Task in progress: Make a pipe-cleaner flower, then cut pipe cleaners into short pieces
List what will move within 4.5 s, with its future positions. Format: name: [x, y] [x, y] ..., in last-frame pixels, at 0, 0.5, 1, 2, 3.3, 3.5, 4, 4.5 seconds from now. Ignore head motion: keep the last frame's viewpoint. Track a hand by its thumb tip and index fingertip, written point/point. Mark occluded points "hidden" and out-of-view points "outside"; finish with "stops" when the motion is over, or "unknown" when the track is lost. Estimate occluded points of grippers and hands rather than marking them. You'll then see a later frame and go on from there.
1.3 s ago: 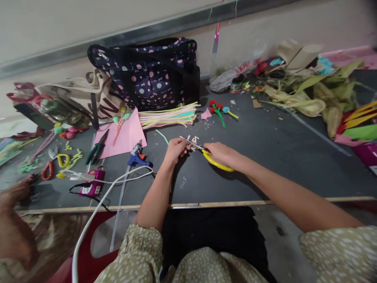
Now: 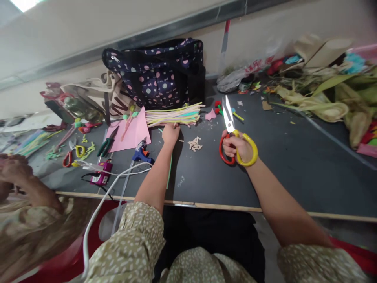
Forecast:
scissors with red and yellow handles: [234, 137] [230, 137] [227, 139] [222, 142] [212, 152] stops
left hand: [179, 128]/[178, 129] [183, 122]/[180, 123] [184, 137]/[184, 139] [182, 143]/[181, 139] [182, 135]/[184, 142] [184, 137]/[187, 139] [182, 137]/[183, 136] [186, 140]/[184, 142]
right hand: [225, 141]/[224, 135] [222, 144]/[221, 138] [220, 148]/[219, 141] [216, 150]/[215, 145] [216, 157]/[209, 150] stops

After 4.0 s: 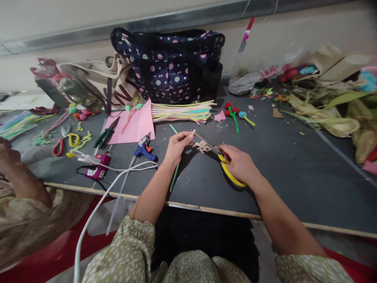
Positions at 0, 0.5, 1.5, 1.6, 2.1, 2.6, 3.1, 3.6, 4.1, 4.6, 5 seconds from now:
scissors with red and yellow handles: [221, 156] [220, 157] [219, 158] [219, 158] [219, 158] [219, 158] [219, 159] [219, 159] [217, 158] [214, 158] [213, 157]
short pale pink pipe cleaner: [193, 133] [198, 136] [198, 138] [198, 138] [198, 136] [200, 137] [200, 138] [201, 138] [200, 138] [198, 138] [197, 138]
left hand: [194, 136]/[193, 135] [198, 139]/[195, 141] [199, 139]/[196, 142] [198, 139]/[196, 141] [198, 140]/[196, 141] [199, 140]/[198, 142] [200, 141]/[197, 143] [200, 140]/[198, 144] [200, 141]/[197, 144] stops

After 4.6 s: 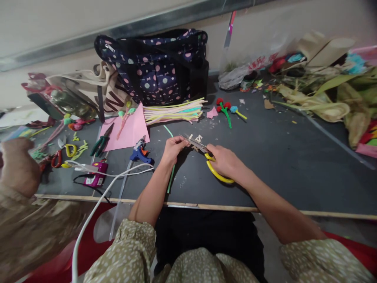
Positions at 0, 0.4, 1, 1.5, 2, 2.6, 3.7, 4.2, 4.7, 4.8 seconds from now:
scissors with red and yellow handles: [209, 156] [208, 155] [209, 152] [206, 151] [228, 139] [225, 144] [226, 147] [219, 154] [217, 157] [217, 157]
short pale pink pipe cleaner: hidden hidden hidden hidden hidden hidden [185, 133] [186, 133] [192, 138] [193, 138]
left hand: [191, 141]/[188, 145] [190, 141]/[188, 144] [189, 140]/[189, 141] [189, 139]/[189, 142] [172, 130]/[173, 133] [171, 125]/[171, 124] [187, 136]/[187, 136] [188, 137]/[188, 136] [192, 143]/[191, 142] [193, 143]/[192, 143]
right hand: [212, 159]/[208, 155] [211, 158]/[207, 153] [209, 156]/[208, 157] [209, 155]/[208, 155] [221, 148]/[220, 142] [219, 153]/[215, 145] [220, 153]/[218, 147] [221, 160]/[215, 154] [220, 162]/[214, 157] [220, 162]/[214, 157]

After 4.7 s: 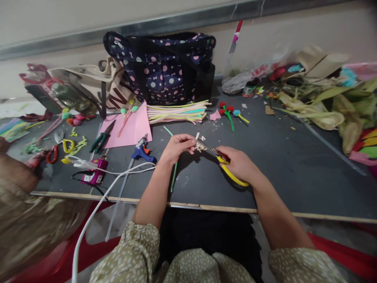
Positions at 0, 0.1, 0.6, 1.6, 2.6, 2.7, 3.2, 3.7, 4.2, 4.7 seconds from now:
scissors with red and yellow handles: [220, 158] [220, 158] [220, 158] [219, 159] [220, 158] [219, 158] [219, 158] [218, 158] [216, 154] [213, 150]
right hand: [223, 163]/[217, 158] [223, 163]/[217, 158] [222, 163]/[215, 157] [223, 163]/[216, 158] [223, 163]/[217, 158] [223, 163]/[217, 158] [222, 163]/[216, 158] [221, 161]/[217, 159] [211, 157]/[217, 158] [209, 153]/[213, 156]

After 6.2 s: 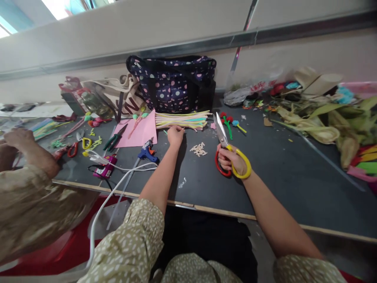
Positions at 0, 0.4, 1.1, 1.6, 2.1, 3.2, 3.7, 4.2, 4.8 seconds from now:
scissors with red and yellow handles: [229, 149] [227, 150] [227, 152] [219, 158] [216, 161] [215, 161] [213, 162] [210, 160] [233, 162]
left hand: [183, 131]/[182, 132] [183, 128]/[184, 129] [194, 140]/[192, 141] [191, 140]/[190, 138] [193, 142]/[192, 141] [197, 145]/[196, 145] [196, 146]/[195, 146] [195, 146]/[192, 147] [184, 140]/[185, 139]
right hand: [219, 150]/[220, 150] [218, 151]/[219, 151] [217, 154]/[218, 155] [217, 159]/[216, 155] [216, 162]/[213, 157] [216, 164]/[212, 159] [215, 163]/[211, 161] [211, 160]/[209, 162] [232, 165]/[235, 160]

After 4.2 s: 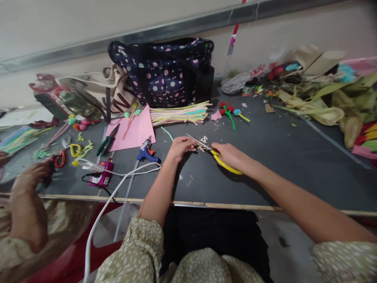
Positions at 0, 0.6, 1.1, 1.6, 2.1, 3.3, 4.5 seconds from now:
scissors with red and yellow handles: [215, 153] [239, 153] [245, 154] stops
left hand: [198, 140]/[195, 142] [184, 135]/[185, 134] [181, 134]/[186, 125] [189, 142]/[193, 137] [200, 146]/[202, 146] [202, 141]/[200, 144] [194, 139]/[195, 139]
right hand: [217, 154]/[214, 156] [239, 157]/[241, 151] [213, 138]/[205, 132] [211, 137]/[202, 135] [206, 148]/[207, 150] [205, 143]/[206, 146] [211, 145]/[209, 147]

